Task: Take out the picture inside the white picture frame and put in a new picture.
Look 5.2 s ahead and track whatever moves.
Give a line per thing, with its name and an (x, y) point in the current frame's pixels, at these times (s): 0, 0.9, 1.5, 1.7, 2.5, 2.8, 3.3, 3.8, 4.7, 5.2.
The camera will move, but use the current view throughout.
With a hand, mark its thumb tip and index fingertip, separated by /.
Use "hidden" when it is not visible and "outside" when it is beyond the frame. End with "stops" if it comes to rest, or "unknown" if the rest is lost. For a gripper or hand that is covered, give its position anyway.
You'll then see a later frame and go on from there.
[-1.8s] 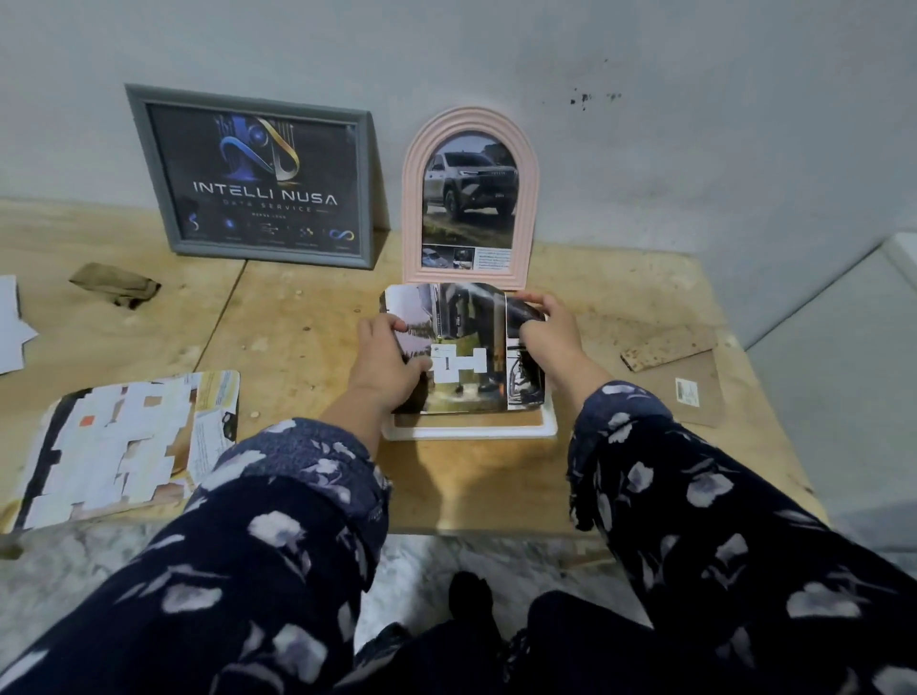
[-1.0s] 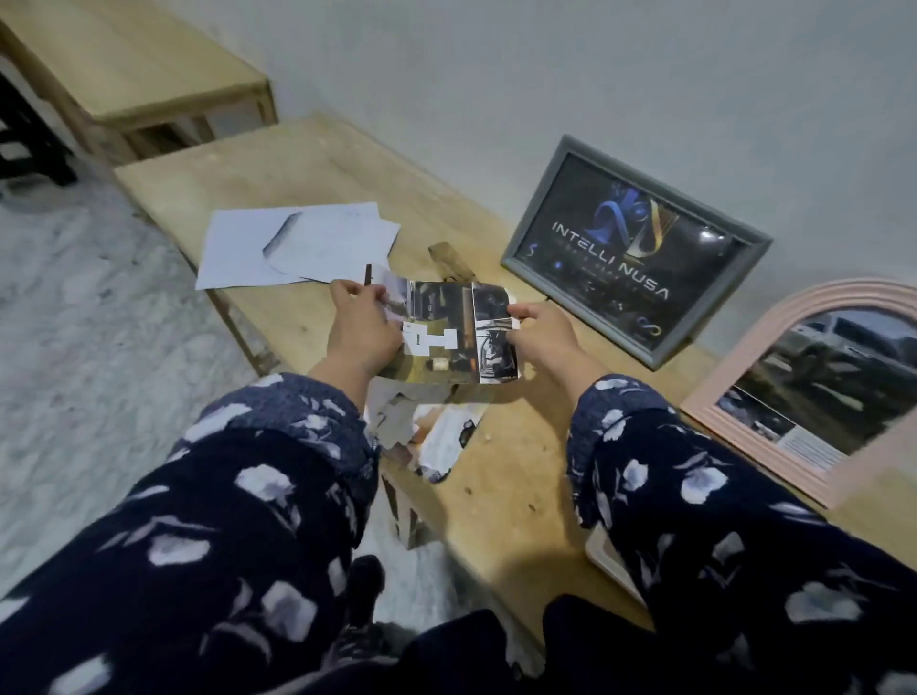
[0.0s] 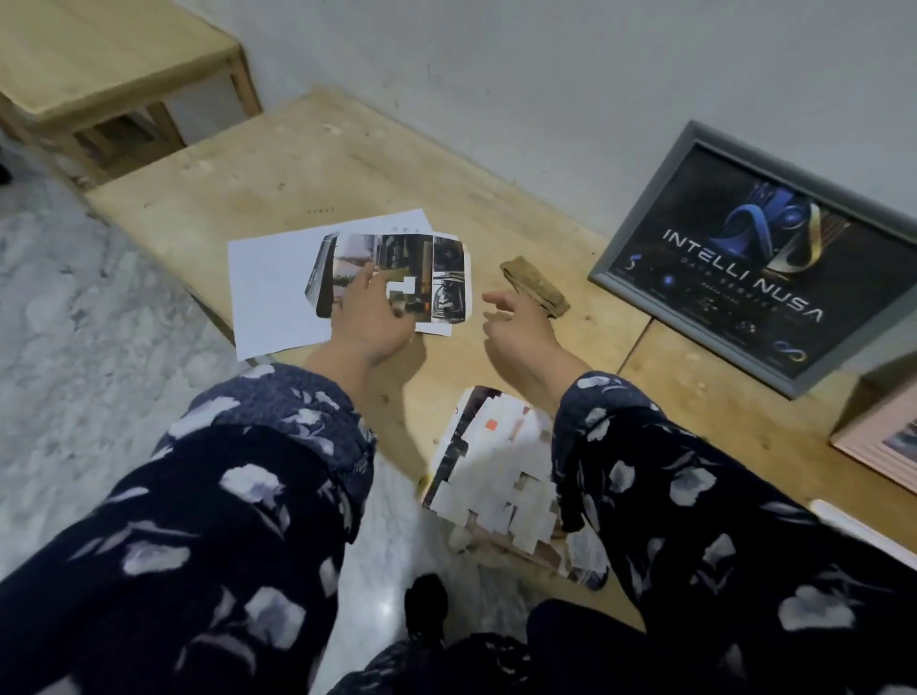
glossy car print with white patches: (401, 277) (391, 240) stops
car interior picture with white patchwork back: (509, 480) (538, 505) (631, 542) (783, 574) outside outside outside outside outside hidden
brown back panel with stand: outside outside outside outside outside outside outside outside outside (875, 596)
left hand: (409, 314)/(390, 271) (462, 556)/(500, 491) (555, 503)/(592, 461) (664, 514)/(713, 467) outside/(885, 630) outside/(891, 613) outside outside outside/(904, 620) (867, 687)/(820, 576)
right hand: (494, 327)/(483, 296) (556, 619)/(570, 523) (705, 619)/(661, 529) (867, 649)/(817, 546) outside outside outside outside outside outside

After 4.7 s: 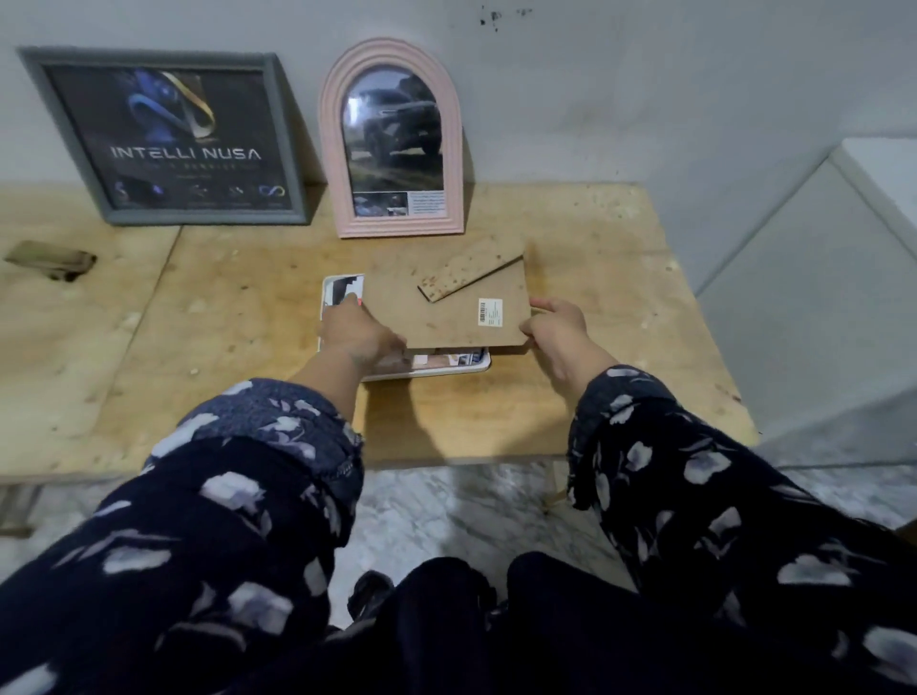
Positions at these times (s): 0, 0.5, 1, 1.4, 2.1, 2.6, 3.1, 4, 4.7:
white picture frame: (405, 341) (405, 341) (405, 341) (405, 341) (405, 341) (405, 341) (405, 341) (405, 341) (392, 311)
brown back panel with stand: (444, 295) (409, 313) (408, 320) (408, 324) (409, 327) (410, 331) (414, 334) (416, 336) (401, 311)
left hand: (411, 338)/(369, 312) (362, 364)/(320, 322) (363, 370)/(322, 332) (364, 374)/(321, 331) (359, 366)/(356, 281) (369, 361)/(362, 298) (413, 330)/(405, 278) (413, 325)/(392, 269) (302, 286)/(310, 315)
right hand: (525, 331)/(525, 302) (488, 350)/(485, 317) (492, 351)/(489, 316) (488, 346)/(482, 326) (478, 350)/(480, 330) (478, 356)/(466, 292) (475, 353)/(468, 295) (479, 349)/(454, 284) (461, 311)/(469, 289)

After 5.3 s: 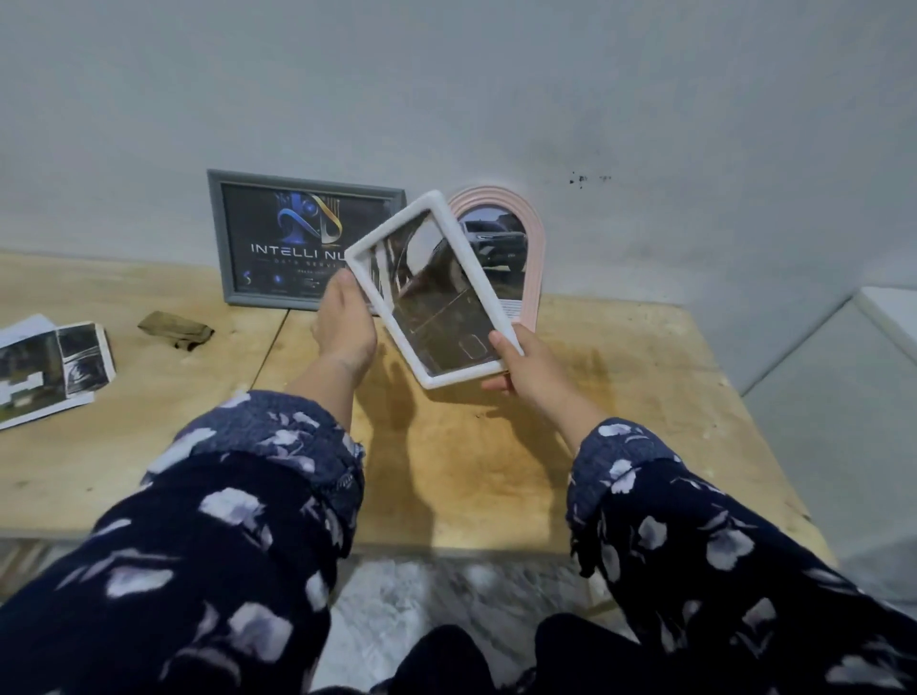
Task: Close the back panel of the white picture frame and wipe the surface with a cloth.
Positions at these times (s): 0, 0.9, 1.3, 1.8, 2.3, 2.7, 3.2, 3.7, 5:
car interior picture with white patchwork back: (433, 291) (419, 383) (418, 386) (389, 389) stops
white picture frame: (433, 291) (426, 390) (422, 395) (426, 381) stops
small brown cloth: (176, 330) (176, 330) (176, 330) (176, 330) (175, 327) (178, 331) (262, 343) (407, 360) (380, 374)
left hand: (338, 269)/(350, 271) (361, 413)/(368, 412) (352, 415)/(357, 423) (192, 397)/(183, 399) (185, 393)/(151, 356) (186, 395)/(152, 358) (191, 398)/(178, 358) (365, 424)/(344, 385) (385, 442)/(364, 396)
right hand: (495, 331)/(490, 327) (477, 402)/(470, 429) (451, 374)/(470, 394) (306, 365)/(315, 374) (191, 328)/(179, 336) (186, 329)/(174, 335) (244, 331)/(254, 319) (401, 360)/(395, 332) (399, 384)/(370, 377)

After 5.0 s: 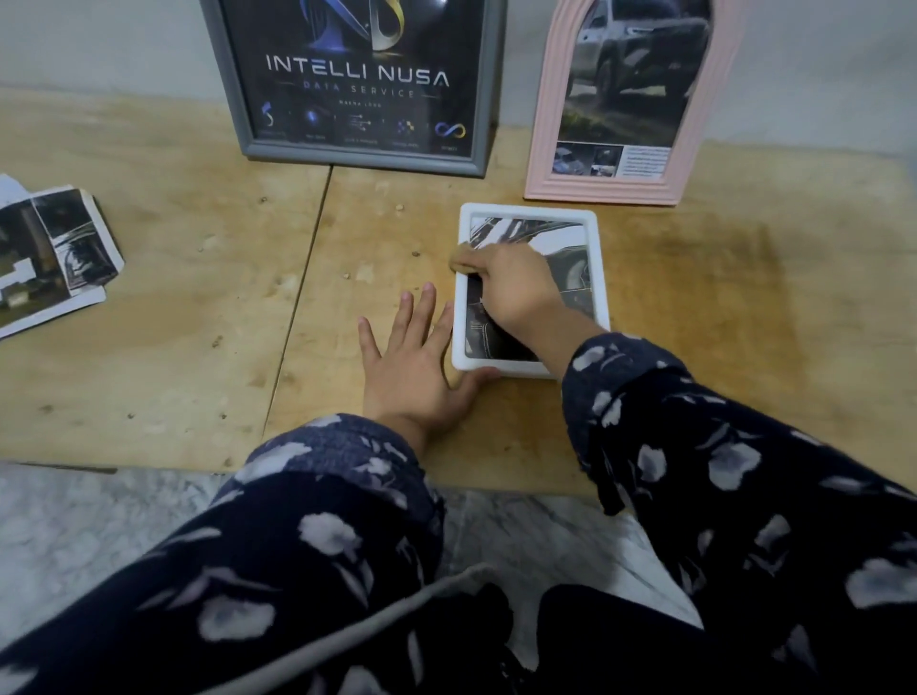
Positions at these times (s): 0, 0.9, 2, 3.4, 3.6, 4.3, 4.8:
small brown cloth: (464, 259) (484, 221) (499, 333) (541, 251) (531, 220) (523, 330) (567, 214)
right hand: (498, 276)/(456, 265) (509, 236)/(487, 218) (510, 319)/(486, 319) (571, 255)/(532, 243) (555, 231)/(524, 224) (564, 352)/(525, 327) (593, 230)/(564, 216)

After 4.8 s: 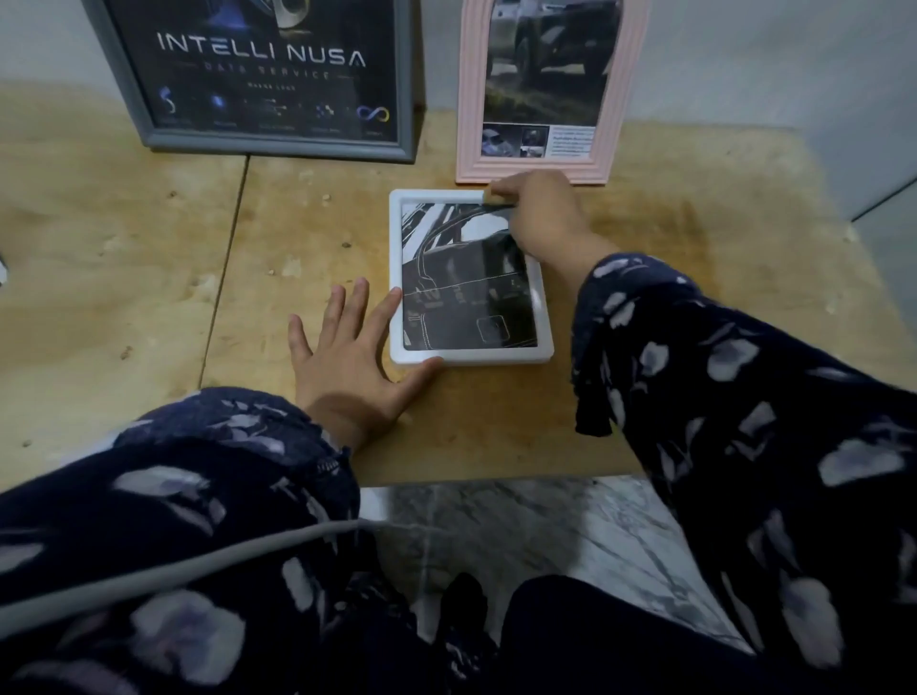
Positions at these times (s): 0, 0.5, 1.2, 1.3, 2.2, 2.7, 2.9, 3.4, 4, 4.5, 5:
car interior picture with white patchwork back: (467, 275) (467, 275) (467, 275) (467, 275) (467, 275) (467, 275) (467, 275) (467, 275) (466, 273) (456, 290) (466, 290)
white picture frame: (468, 275) (468, 275) (468, 275) (468, 275) (468, 275) (468, 275) (468, 275) (468, 275) (468, 278) (454, 298) (462, 297)
small brown cloth: (497, 196) (490, 280) (539, 185) (523, 197) hidden hidden hidden (420, 364) (501, 217) (405, 194) (475, 210)
left hand: (436, 353)/(393, 282) (440, 354)/(393, 284) (434, 352)/(391, 283) (434, 353)/(391, 282) (440, 356)/(394, 289) (428, 342)/(399, 287) (393, 320)/(395, 285) (375, 311)/(393, 286) (388, 231)/(377, 220) (398, 245)/(391, 227) (396, 249)/(388, 227)
right hand: (524, 211)/(495, 199) (519, 303)/(490, 279) (554, 200)/(532, 174) (538, 204)/(517, 190) (579, 363)/(543, 321) (556, 387)/(545, 348) (519, 395)/(499, 354) (426, 386)/(402, 343) (516, 209)/(476, 184) (393, 184)/(387, 189) (478, 198)/(463, 206)

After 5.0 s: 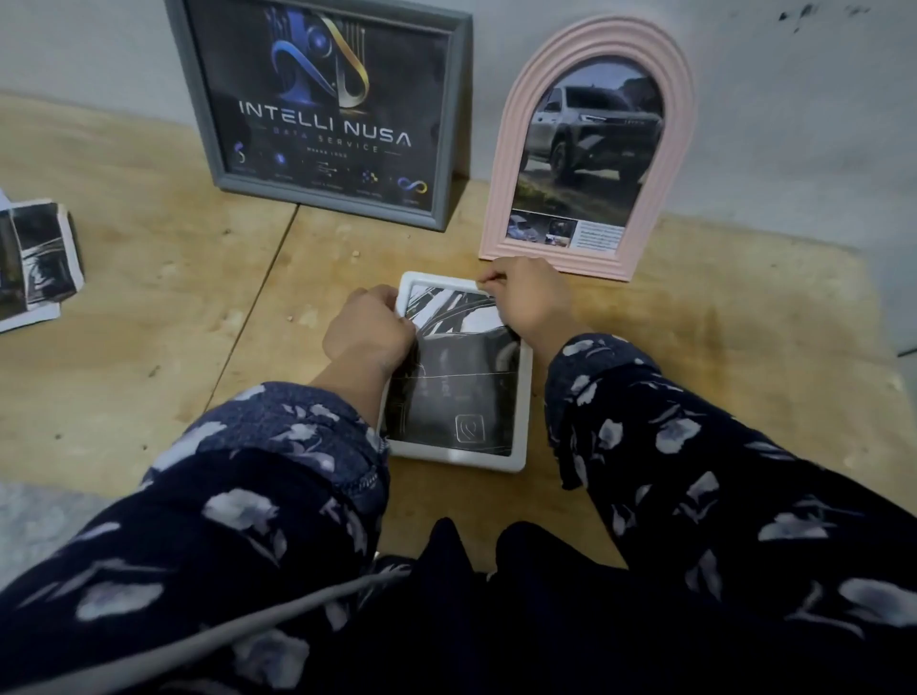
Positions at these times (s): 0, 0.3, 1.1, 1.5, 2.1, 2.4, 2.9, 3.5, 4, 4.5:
car interior picture with white patchwork back: (458, 368) (455, 370) (61, 276) outside (58, 199) (291, 193) (641, 203) (773, 238) (785, 234) (781, 245)
white picture frame: (458, 370) (455, 371) (62, 276) outside (61, 199) (292, 193) (641, 204) (772, 239) (784, 234) (780, 246)
small brown cloth: (491, 284) (429, 283) (233, 283) (137, 167) (146, 200) (151, 215) (151, 215) hidden hidden hidden
left hand: (402, 317)/(402, 292) (403, 312)/(400, 309) outside outside outside (166, 110)/(226, 147) (580, 98)/(581, 195) (742, 119)/(720, 224) (759, 138)/(781, 223) (745, 131)/(793, 205)
right hand: (491, 279)/(477, 282) (538, 295)/(524, 291) (211, 270)/(196, 276) (120, 176)/(121, 165) (138, 158)/(118, 173) (354, 174)/(351, 161) (771, 208)/(760, 183) (913, 257)/(898, 231) (912, 257)/(906, 233) (886, 287)/(871, 242)

